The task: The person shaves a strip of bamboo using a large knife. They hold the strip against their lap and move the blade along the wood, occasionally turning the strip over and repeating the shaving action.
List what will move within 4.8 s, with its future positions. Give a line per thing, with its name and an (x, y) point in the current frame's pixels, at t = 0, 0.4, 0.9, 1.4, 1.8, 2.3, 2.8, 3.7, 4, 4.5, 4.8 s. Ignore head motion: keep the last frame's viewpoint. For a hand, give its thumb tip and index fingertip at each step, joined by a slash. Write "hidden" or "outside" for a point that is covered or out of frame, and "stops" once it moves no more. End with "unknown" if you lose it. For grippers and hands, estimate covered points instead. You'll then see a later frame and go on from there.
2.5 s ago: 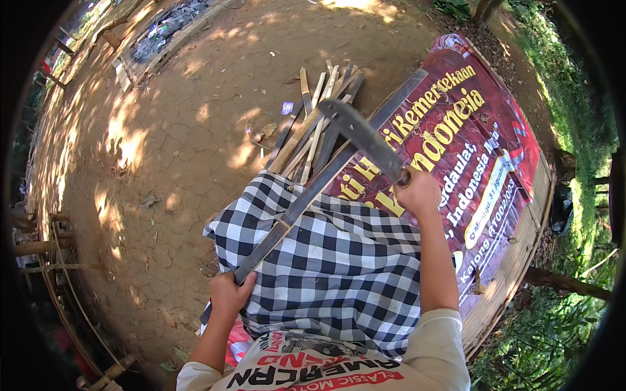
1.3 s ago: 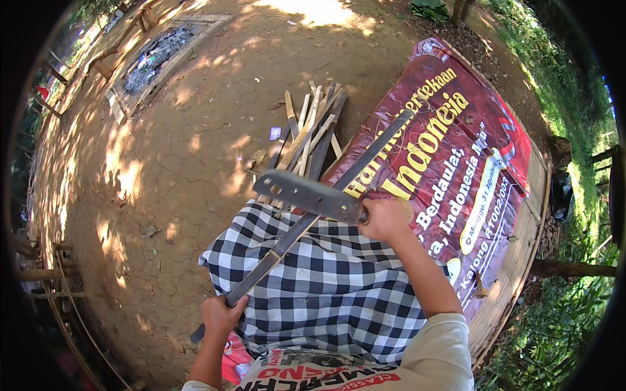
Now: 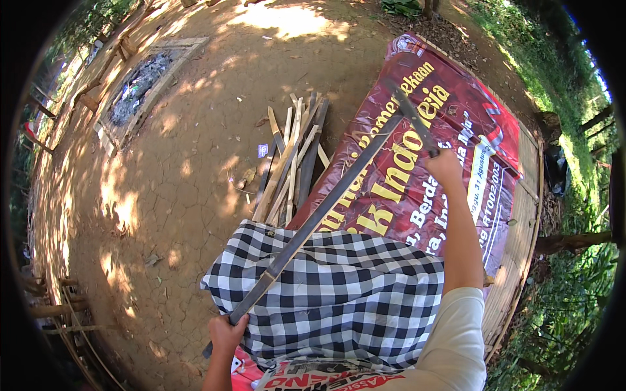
large knife with wooden handle: (416, 122) (453, 161) (333, 224) (346, 191) (386, 143) (372, 144) (428, 142) (291, 242) (269, 267) (281, 266) (367, 158)
long bamboo strip with dark skin: (315, 221) (308, 206) (304, 228) (316, 222) (317, 212) (311, 213) (313, 198) (293, 230) (282, 241) (287, 243) (292, 241)
left hand: (247, 317)/(232, 327) (243, 316)/(230, 325) (243, 329)/(230, 334) (241, 329)/(227, 333) (242, 330)/(228, 334) (239, 328)/(226, 333) (243, 325)/(232, 328) (247, 332)/(244, 331) (250, 329)/(243, 330) stops
right hand: (430, 160)/(435, 159) (442, 199)/(444, 205) (377, 236)/(381, 228) (394, 212)/(399, 204) (412, 187)/(415, 182) (403, 177)/(406, 172) (428, 180)/(432, 186) (338, 264)/(341, 254) (315, 275)/(319, 267) (329, 264)/(331, 252) (389, 196)/(395, 192)

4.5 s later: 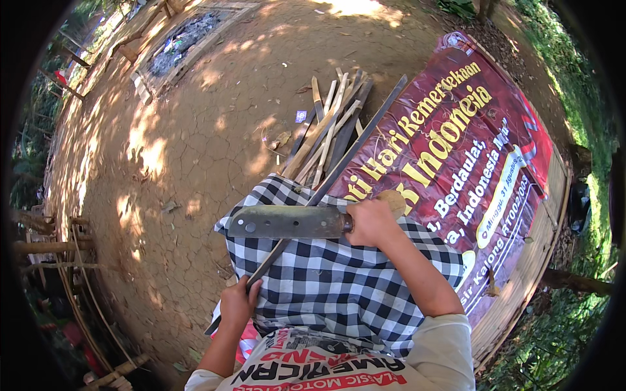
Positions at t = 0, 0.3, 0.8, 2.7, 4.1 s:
large knife with wooden handle: (303, 222) (407, 135) (301, 193) (376, 124) (462, 159)
long bamboo strip with dark skin: (313, 201) (319, 200) (314, 192) (329, 193) (311, 173)
right hand: (352, 229)/(355, 218) (421, 176)/(427, 174) (350, 208)/(355, 201) (409, 154)/(415, 150) (443, 187)/(443, 193)

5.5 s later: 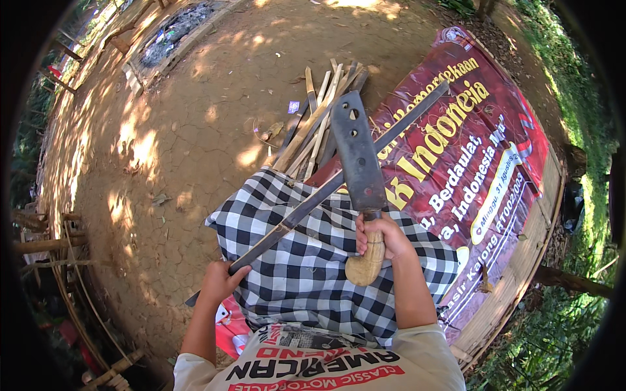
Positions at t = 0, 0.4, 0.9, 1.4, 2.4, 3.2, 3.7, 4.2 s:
large knife with wooden handle: (361, 174) (378, 175) (362, 183) (338, 196) (325, 212) (315, 221) (356, 197) (376, 190)
long bamboo strip with dark skin: (321, 194) (322, 196) (323, 197) (321, 202) (318, 205) (315, 205) (319, 203) (318, 199)
left hand: (248, 269)/(233, 276) (257, 263)/(242, 264) (260, 260)/(247, 262) (259, 260)/(245, 264) (261, 260)/(246, 261) (261, 260)/(246, 261) (261, 260)/(247, 262) (251, 267)/(243, 271)
right hand: (365, 226)/(361, 226) (362, 220)/(367, 222) (357, 234)/(362, 233) (347, 249)/(353, 244) (339, 269)/(342, 262) (336, 275)/(338, 270) (353, 252)/(355, 247) (362, 248)/(366, 245)

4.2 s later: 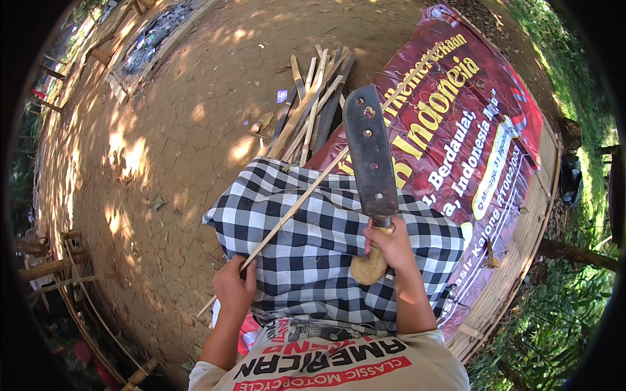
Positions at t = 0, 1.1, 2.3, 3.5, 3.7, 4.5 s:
large knife with wooden handle: (374, 170) (276, 217) (289, 199) (283, 186) (320, 150) (313, 145)
long bamboo strip with dark skin: (314, 186) (308, 186) (303, 177) (296, 171) (303, 177) (300, 171)
left hand: (253, 263)/(245, 267) (250, 260)/(234, 274) stops
right hand: (364, 231)/(368, 228) (332, 248)/(333, 231) (347, 207)/(343, 197) (339, 204)/(335, 191) (367, 178)/(366, 165) (363, 175)/(364, 162)

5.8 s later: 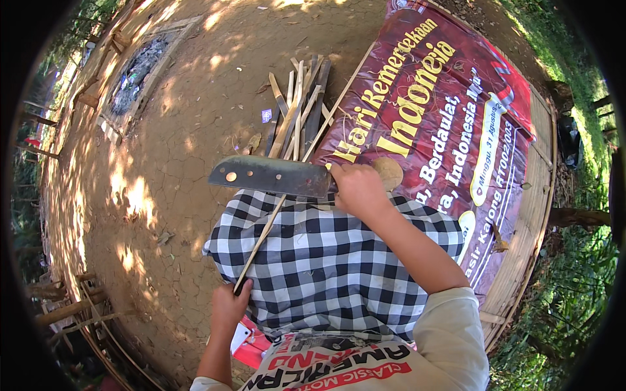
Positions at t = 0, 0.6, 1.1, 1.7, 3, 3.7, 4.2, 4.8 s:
large knife with wooden handle: (289, 178) (325, 129) (320, 143) (315, 155) (358, 84) (452, 75) (460, 91) (298, 178)
long bamboo strip with dark skin: (290, 186) (296, 187) (300, 186) (302, 183) (306, 169) (321, 162) (319, 173) (319, 190)
right hand: (342, 190)/(339, 176) (371, 155)/(371, 146) (372, 159)/(370, 145) (365, 165)/(367, 152) (403, 109)/(403, 96) (448, 107)/(453, 113) (437, 131)/(442, 134) (353, 209)/(352, 196)

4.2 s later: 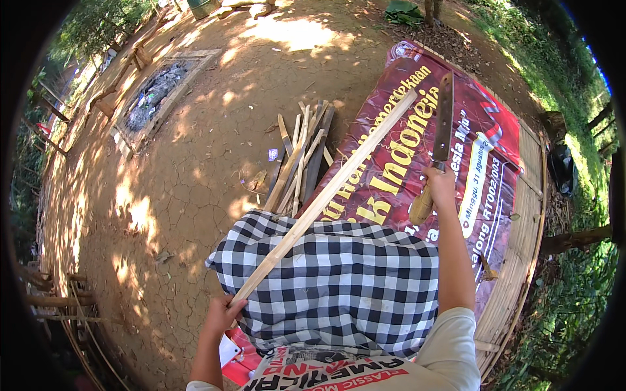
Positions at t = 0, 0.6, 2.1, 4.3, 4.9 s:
large knife with wooden handle: (443, 132) (301, 205) (313, 231) (412, 154) (422, 156)
long bamboo strip with dark skin: (319, 205) (318, 220) (306, 233) (318, 234) (321, 233)
right hand: (423, 169)/(427, 171) (346, 234)/(346, 223) (354, 232)/(354, 220) (425, 190)/(430, 187) (427, 192)/(433, 190)

